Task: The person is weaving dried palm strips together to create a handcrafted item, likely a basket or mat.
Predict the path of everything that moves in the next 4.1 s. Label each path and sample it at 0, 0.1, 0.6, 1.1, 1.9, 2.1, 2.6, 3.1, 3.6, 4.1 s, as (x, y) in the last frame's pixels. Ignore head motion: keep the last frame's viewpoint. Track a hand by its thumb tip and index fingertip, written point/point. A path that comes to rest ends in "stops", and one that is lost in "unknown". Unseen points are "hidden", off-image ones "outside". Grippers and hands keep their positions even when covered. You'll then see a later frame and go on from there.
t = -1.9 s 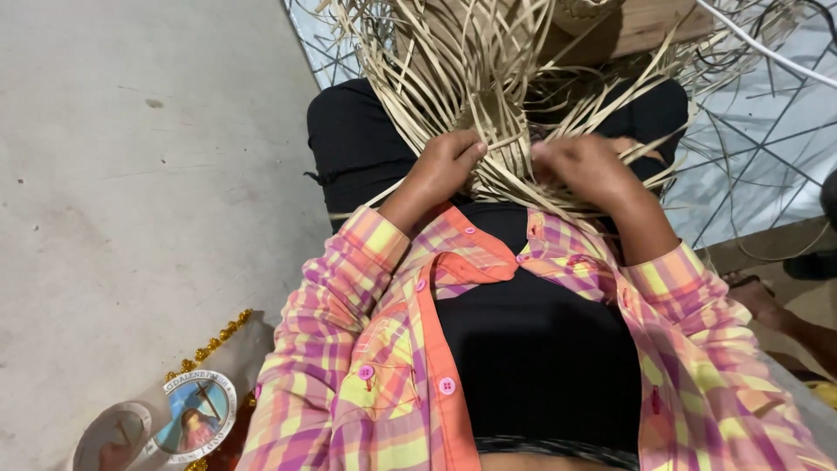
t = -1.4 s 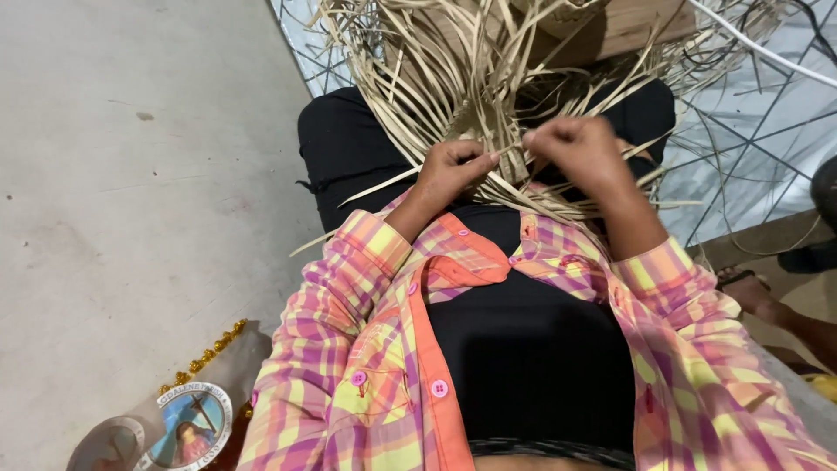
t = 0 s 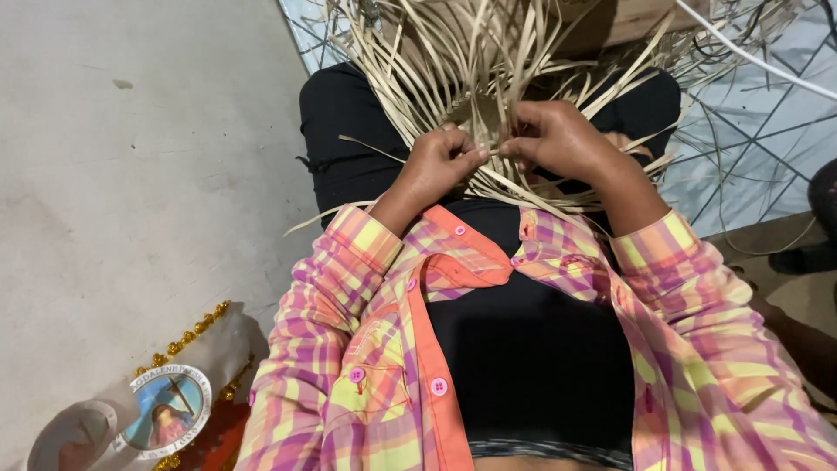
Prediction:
partly woven palm-strip basket: (481, 127) (478, 127) (483, 131) (487, 134) (491, 132) (485, 131) (498, 139) (491, 132) (488, 129) (489, 122)
left hand: (483, 158)/(472, 161) (482, 158)/(473, 163) (486, 166)/(478, 169) (483, 166)/(477, 172) (485, 168)/(481, 171) (483, 162)/(480, 165) (492, 168)/(496, 169) (492, 167)/(495, 162) (488, 153)/(492, 152) (494, 145)/(489, 157)
right hand: (503, 152)/(509, 143) (504, 150)/(508, 141) (504, 168)/(522, 164) (516, 159)/(511, 149) (498, 83)/(505, 60) (518, 125)/(519, 119) (506, 136)/(508, 124) (513, 197)/(521, 201) (519, 163)/(531, 175) (510, 164)/(512, 165)

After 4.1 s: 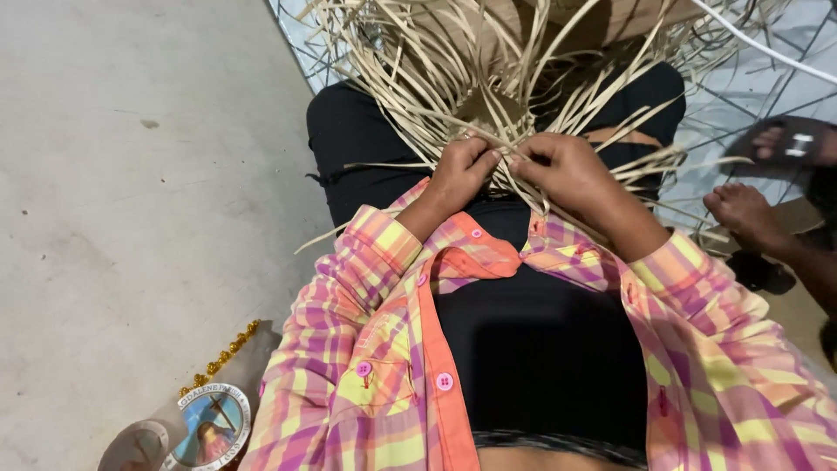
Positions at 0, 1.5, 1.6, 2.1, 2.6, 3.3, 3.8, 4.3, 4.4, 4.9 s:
left hand: (498, 150)/(494, 163) (504, 159)/(510, 163) (510, 163)/(508, 170) (509, 168)/(503, 167) (506, 169)/(497, 176) (511, 157)/(494, 174) (505, 154)/(506, 160) (498, 153)/(497, 150) (490, 155)/(493, 153) (475, 158)/(477, 151)
right hand: (515, 168)/(517, 169) (526, 168)/(523, 168) (522, 155)/(514, 150) (519, 142)/(520, 137) (526, 202)/(525, 195) (512, 190)/(529, 192) (508, 184)/(524, 189) (586, 102)/(592, 102) (706, 79)/(654, 116) (514, 166)/(515, 157)

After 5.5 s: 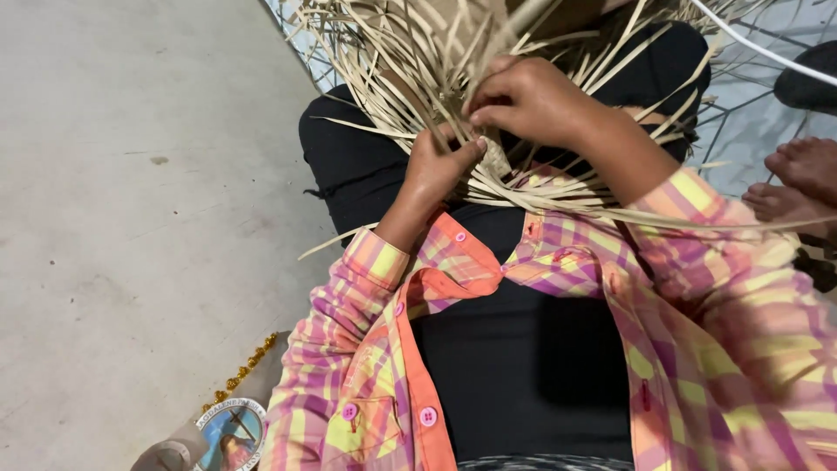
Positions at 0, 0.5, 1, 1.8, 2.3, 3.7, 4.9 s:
left hand: (480, 148)/(481, 140) (488, 161)/(480, 157) (485, 157)/(478, 158) (490, 160)/(488, 149) (491, 128)/(488, 126) (473, 150)/(476, 141) (472, 152)/(472, 152)
right hand: (480, 123)/(473, 110) (460, 119)/(459, 113) (456, 119)/(457, 111) (525, 115)/(527, 118) (570, 97)/(591, 60) (530, 137)/(534, 128) (497, 147)/(483, 81)

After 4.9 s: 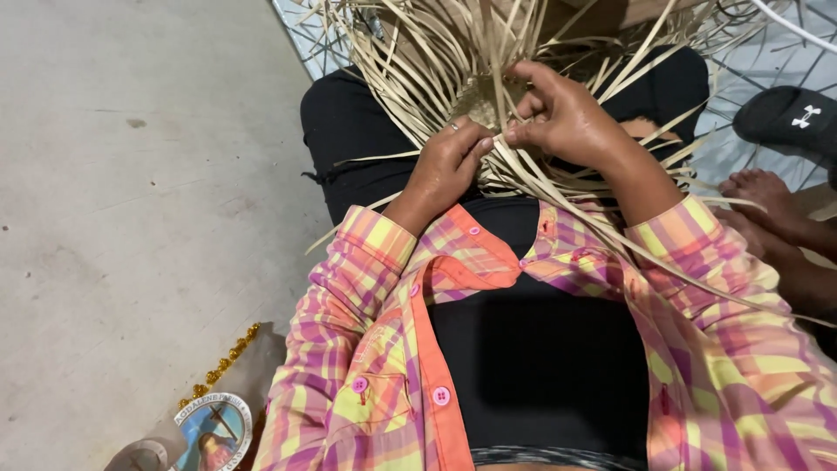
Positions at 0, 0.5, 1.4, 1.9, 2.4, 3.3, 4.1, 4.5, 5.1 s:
partly woven palm-strip basket: (489, 120) (496, 123) (492, 121) (508, 105) (502, 103) (497, 110) (489, 105) (484, 105) (498, 108)
left hand: (488, 143)/(488, 143) (486, 146)/(491, 141) (359, 102)/(352, 100) (485, 105)/(490, 94) (308, 78)/(308, 63) (484, 131)/(484, 128) (503, 114)/(494, 134) (502, 126)/(501, 126) (492, 124)/(497, 120)
right hand: (512, 142)/(507, 73) (517, 138)/(513, 76) (515, 128)/(515, 77) (528, 113)/(532, 67) (532, 112)/(544, 68) (543, 98)/(542, 88) (514, 121)/(512, 84) (511, 110)/(508, 98) (516, 150)/(527, 138)

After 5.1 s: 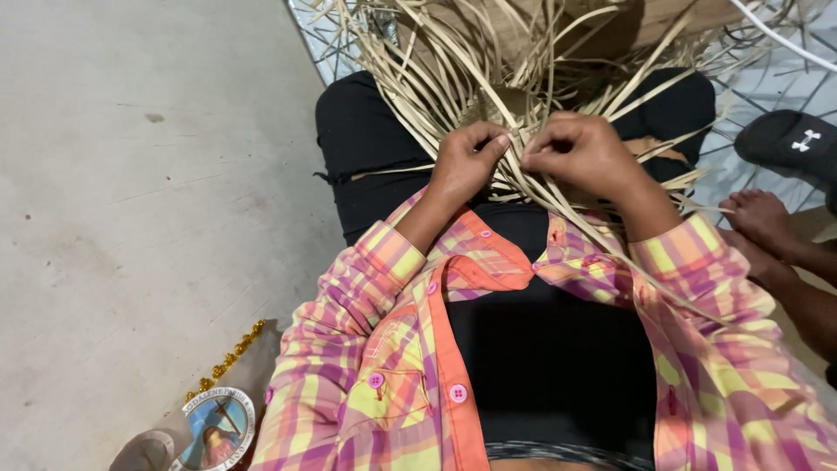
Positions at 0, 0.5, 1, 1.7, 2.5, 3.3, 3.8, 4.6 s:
partly woven palm-strip basket: (510, 126) (512, 119) (517, 102) (500, 98) (501, 112) (496, 129) (501, 131) (505, 131)
left hand: (502, 140)/(507, 137) (507, 110)/(503, 113) (493, 181)/(479, 200) (445, 79)/(436, 130) (499, 132)/(494, 131) (517, 164)/(511, 148) (432, 118)/(460, 150) (502, 148)/(507, 146)
right hand: (524, 167)/(536, 156) (536, 163)/(548, 139) (568, 142)/(582, 74) (541, 178)/(535, 145) (713, 209)/(698, 177) (525, 168)/(531, 167) (519, 164)/(529, 161) (524, 162)/(520, 156)

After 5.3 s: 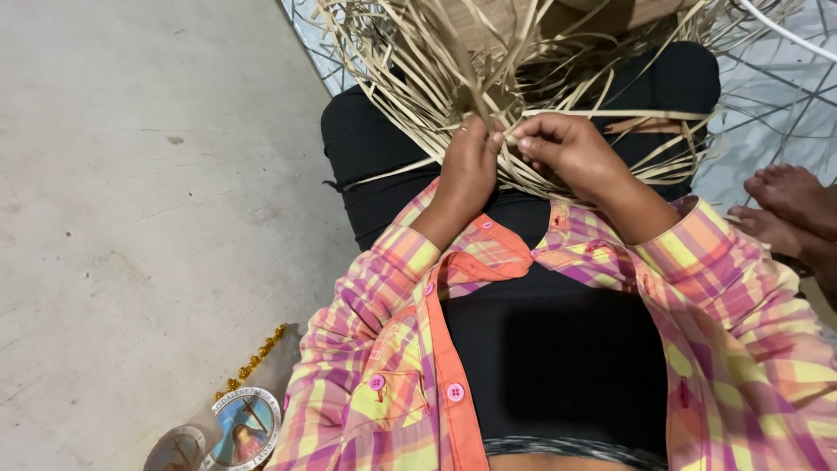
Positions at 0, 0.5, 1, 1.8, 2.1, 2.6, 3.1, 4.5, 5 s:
left hand: (498, 131)/(503, 126) (504, 141)/(502, 130) (501, 138)/(499, 137) (510, 144)/(506, 137) (513, 158)/(513, 142) (515, 153)/(512, 143) (520, 157)/(515, 154) (512, 146)/(508, 141) (499, 137)/(497, 134)
right hand: (521, 140)/(514, 134) (532, 112)/(517, 98) (522, 137)/(527, 145) (517, 116)/(519, 106) (510, 116)/(513, 106) (500, 106)/(501, 94) (493, 88)/(495, 85) (498, 104)/(501, 93) (525, 136)/(533, 135)

